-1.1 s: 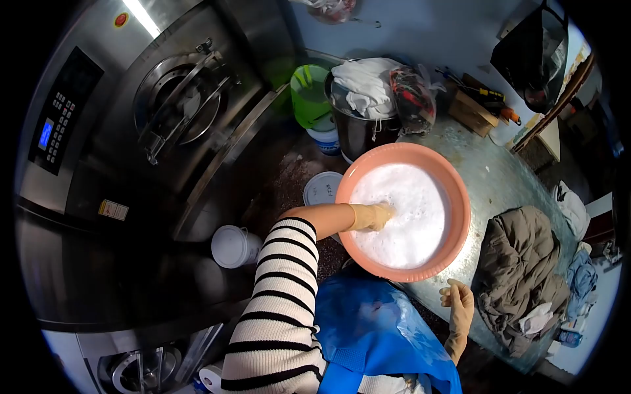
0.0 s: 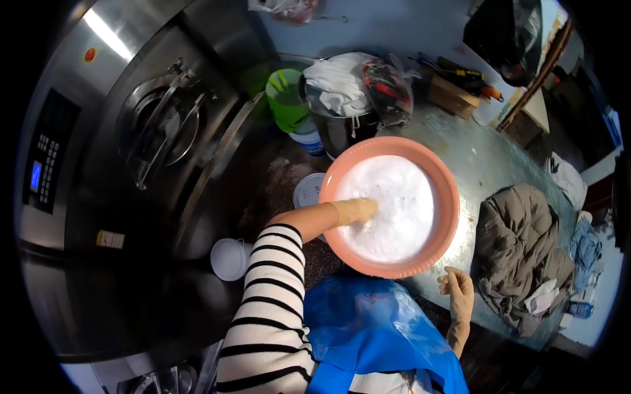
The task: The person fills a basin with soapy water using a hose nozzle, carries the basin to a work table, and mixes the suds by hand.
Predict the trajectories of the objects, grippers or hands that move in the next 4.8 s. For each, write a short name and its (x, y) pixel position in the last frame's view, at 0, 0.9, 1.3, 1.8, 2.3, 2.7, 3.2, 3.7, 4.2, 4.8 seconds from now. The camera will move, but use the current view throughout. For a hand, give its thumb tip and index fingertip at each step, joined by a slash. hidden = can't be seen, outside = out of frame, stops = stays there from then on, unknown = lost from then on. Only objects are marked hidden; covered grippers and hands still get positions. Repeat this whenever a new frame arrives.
left hand: (367, 220)/(371, 213) (380, 229)/(391, 220) (345, 240)/(350, 239) (346, 231)/(352, 233) (371, 220)/(371, 219) (388, 198)/(377, 205) (390, 188)/(389, 172) (395, 235)/(401, 231) (359, 246)/(364, 248) (369, 196)/(367, 195)
right hand: (451, 274)/(447, 270) (452, 280)/(449, 277) (452, 282)/(447, 279) (456, 286)/(452, 283) (454, 282)/(450, 280) (455, 280)/(450, 278) (460, 288)/(455, 287) (460, 292)/(456, 290) (458, 288)/(453, 285) (455, 279)/(450, 279)

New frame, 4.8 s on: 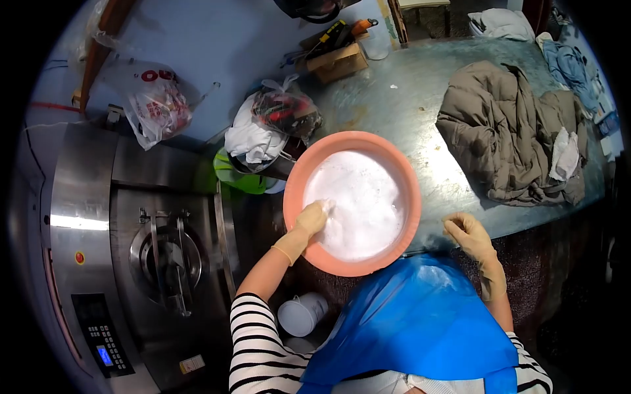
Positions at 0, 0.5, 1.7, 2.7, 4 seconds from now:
left hand: (329, 208)/(329, 207) (328, 207)/(334, 209) (358, 232)/(357, 220) (389, 212)/(388, 202) (342, 247)/(340, 225)
right hand: (447, 224)/(445, 226) (450, 222)/(447, 219) (469, 209)/(465, 208) (465, 202)/(461, 204) (472, 212)/(468, 212)

